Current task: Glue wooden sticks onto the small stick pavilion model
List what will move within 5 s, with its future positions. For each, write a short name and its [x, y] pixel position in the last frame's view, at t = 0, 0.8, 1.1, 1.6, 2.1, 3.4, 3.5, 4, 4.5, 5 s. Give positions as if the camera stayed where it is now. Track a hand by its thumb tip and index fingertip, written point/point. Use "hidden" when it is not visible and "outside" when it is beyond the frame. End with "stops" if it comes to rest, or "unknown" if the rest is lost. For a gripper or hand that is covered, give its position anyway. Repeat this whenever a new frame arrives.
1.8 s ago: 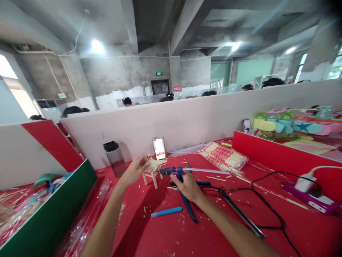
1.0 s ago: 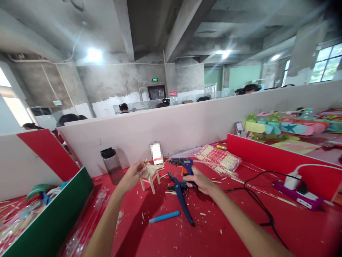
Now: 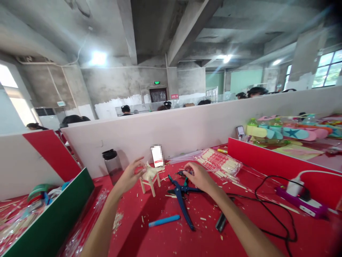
left hand: [147, 169]/[146, 170] [153, 168]/[153, 170] [155, 168]/[154, 170] [147, 169]/[146, 166] stops
right hand: [184, 172]/[185, 171] [154, 171]/[155, 172] [154, 171]/[155, 172] [156, 180]/[155, 181] [155, 180]/[155, 182] [154, 179]/[155, 176] [154, 180]/[155, 176] [154, 180]/[155, 176] [154, 180]/[155, 177] [159, 173]/[159, 173]

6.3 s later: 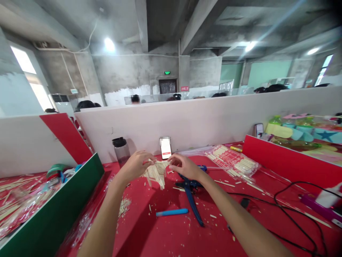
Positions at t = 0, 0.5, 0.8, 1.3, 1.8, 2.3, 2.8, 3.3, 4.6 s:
right hand: [170, 167]/[168, 164] [173, 163]/[170, 161] [172, 162]/[169, 160] [178, 156]/[176, 156] [181, 154]/[179, 154] [181, 154]/[180, 154] [180, 155]/[179, 155] [181, 155]/[179, 155] [177, 160]/[176, 161]

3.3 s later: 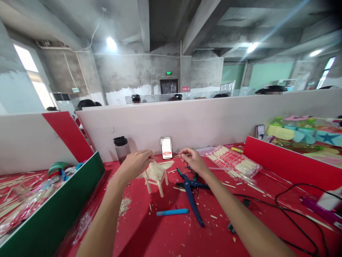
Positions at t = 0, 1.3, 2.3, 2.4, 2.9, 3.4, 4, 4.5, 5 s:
short wooden stick: hidden hidden hidden hidden hidden hidden [155, 194] [161, 188] [162, 186]
left hand: [151, 159]/[152, 162] [152, 160]/[153, 163] [157, 159]/[158, 161] [157, 160]/[158, 161] [151, 190]/[156, 194] [148, 208]/[153, 212] [156, 196]/[155, 201] [160, 188]/[159, 191] [160, 188]/[162, 188]
right hand: [182, 155]/[180, 155] [178, 160]/[176, 160] [179, 158]/[178, 159] [180, 157]/[178, 158] [184, 157]/[181, 157] [181, 160]/[179, 161] [170, 189]/[166, 188] [164, 194]/[161, 194] [168, 189]/[166, 193]

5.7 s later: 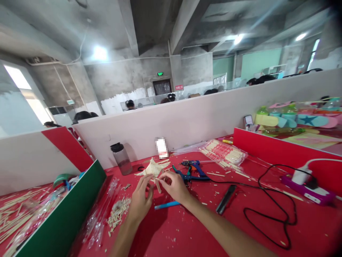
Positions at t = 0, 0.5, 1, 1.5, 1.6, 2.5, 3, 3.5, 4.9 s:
left hand: [152, 186]/[155, 177] [151, 186]/[155, 177] [152, 186]/[155, 178] [151, 186]/[154, 178] [151, 186]/[154, 178] [150, 184]/[149, 186] [159, 184]/[157, 187] [159, 183]/[157, 183] [159, 179]/[157, 179]
right hand: [160, 180]/[159, 182] [160, 179]/[159, 181] [160, 179]/[158, 181] [159, 179]/[159, 179] [159, 179]/[159, 179] [159, 179]/[159, 179] [159, 179]/[159, 180] [159, 180]/[159, 179] [181, 165]/[180, 164]

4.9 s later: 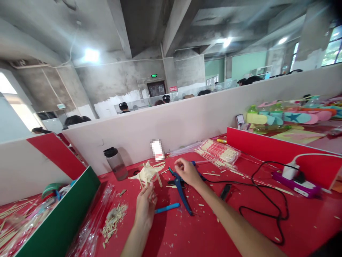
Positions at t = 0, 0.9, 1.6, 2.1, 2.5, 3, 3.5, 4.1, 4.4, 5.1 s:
blue marker pen: [168, 208] [160, 209] [162, 208] [163, 206] [166, 188] [163, 172] [164, 178] [161, 183] stops
right hand: [177, 167]/[176, 166] [161, 211]/[162, 208] [162, 207]/[164, 207] [161, 218]/[163, 207] [166, 192]/[169, 188] [166, 178]/[162, 174] [159, 180]/[158, 179] [157, 184]/[156, 184] stops

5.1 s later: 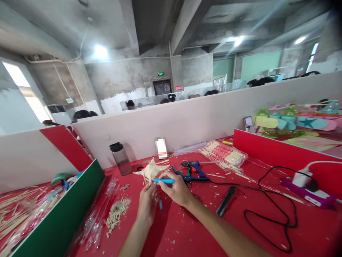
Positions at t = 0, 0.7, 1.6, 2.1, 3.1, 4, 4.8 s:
blue marker pen: [166, 181] [166, 178] [166, 178] [170, 177] [172, 191] [168, 203] [173, 183]
translucent blue pen cap: [161, 204] [161, 204] [161, 204] [161, 204] [156, 203] [153, 199] [158, 192]
short wooden stick: [153, 181] [153, 181] [154, 181] [160, 181] hidden [164, 212] [164, 212]
left hand: [158, 181]/[156, 184] [157, 184]/[155, 183] [154, 183]/[149, 169] [151, 174]/[147, 163] [151, 206]/[158, 204] [151, 201]/[154, 203] [157, 193]/[160, 194]
right hand: [161, 182]/[159, 181] [158, 181]/[157, 178] [159, 182]/[157, 180] [163, 182]/[161, 178] [167, 198]/[164, 195] [170, 205]/[166, 207] [169, 183]/[169, 186]

